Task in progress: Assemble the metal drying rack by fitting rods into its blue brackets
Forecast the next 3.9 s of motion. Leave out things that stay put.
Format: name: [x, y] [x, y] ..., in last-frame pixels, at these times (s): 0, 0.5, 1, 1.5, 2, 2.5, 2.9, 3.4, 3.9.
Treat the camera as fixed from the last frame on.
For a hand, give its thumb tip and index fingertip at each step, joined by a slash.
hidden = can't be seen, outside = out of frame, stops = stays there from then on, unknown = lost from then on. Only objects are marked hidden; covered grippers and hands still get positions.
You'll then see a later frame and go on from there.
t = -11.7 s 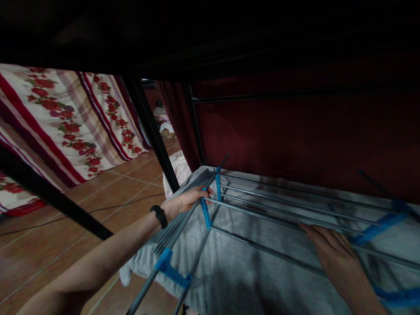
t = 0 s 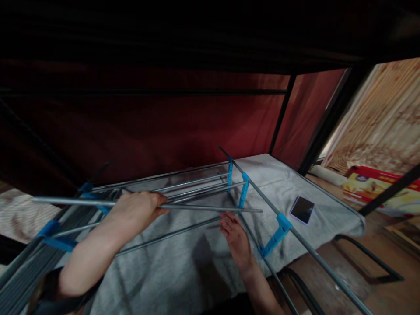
metal drying rack with blue brackets: [180, 207] [180, 207] [180, 207] [180, 207] [180, 207] [180, 207] [180, 207] [164, 217] [162, 216]
gray metal rod: [164, 207] [178, 245] [170, 245] [172, 242] [173, 239] [180, 233] [180, 232] [173, 227] [172, 226]
left hand: [165, 209]/[162, 211] [167, 251]/[169, 249] [150, 257]/[157, 257] [154, 254]/[160, 254] [155, 249]/[159, 248] [161, 242]/[162, 243] [161, 242]/[160, 234] [51, 260]/[89, 248] [53, 257]/[93, 249]
right hand: [231, 223]/[229, 215] [240, 216]/[239, 215] [223, 213]/[223, 215] [223, 210]/[223, 212] [223, 209]/[224, 211] [212, 226]/[210, 219] [211, 225]/[200, 222] stops

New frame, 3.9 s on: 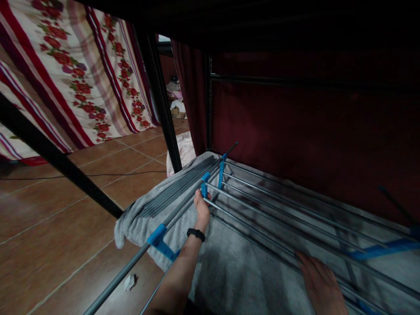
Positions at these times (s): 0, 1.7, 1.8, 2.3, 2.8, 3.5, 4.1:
metal drying rack with blue brackets: [274, 226] [265, 227] [265, 226] [266, 226] [266, 227] [278, 223] [280, 226]
gray metal rod: [264, 234] [268, 225] [267, 226] [269, 228] [268, 229] [273, 241] [273, 241]
left hand: [196, 188]/[208, 198] [200, 197]/[207, 206] [202, 199]/[208, 206] [203, 200]/[209, 203] [204, 201]/[210, 202] [210, 188]/[208, 180] [209, 185]/[210, 180]
right hand: [308, 273]/[293, 254] [209, 203]/[206, 201] [209, 204]/[206, 202] [211, 207]/[206, 205] [209, 209]/[207, 203] [247, 209]/[239, 199] [248, 209]/[239, 199]

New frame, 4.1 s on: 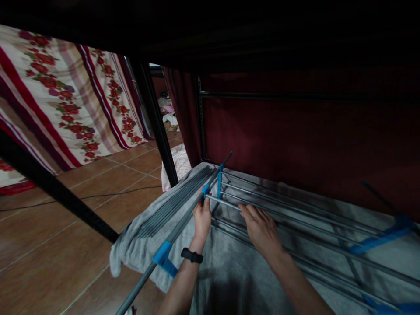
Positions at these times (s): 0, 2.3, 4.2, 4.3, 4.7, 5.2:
metal drying rack with blue brackets: [279, 229] [288, 229] [286, 232] [282, 231] [283, 234] [278, 232]
left hand: [208, 196]/[208, 191] [246, 215]/[250, 203] [241, 210]/[260, 201] [241, 210]/[255, 202] [242, 208]/[249, 203] [257, 215]/[259, 198]
right hand: [248, 216]/[238, 207] [253, 214]/[254, 211] unknown

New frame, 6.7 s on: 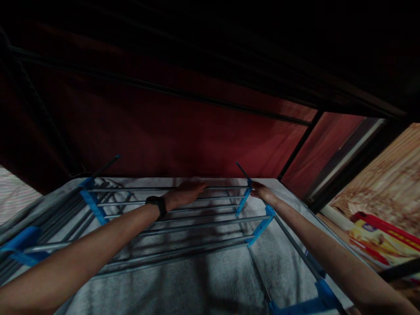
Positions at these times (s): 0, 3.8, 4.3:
metal drying rack with blue brackets: [190, 233] [180, 238] [176, 239]

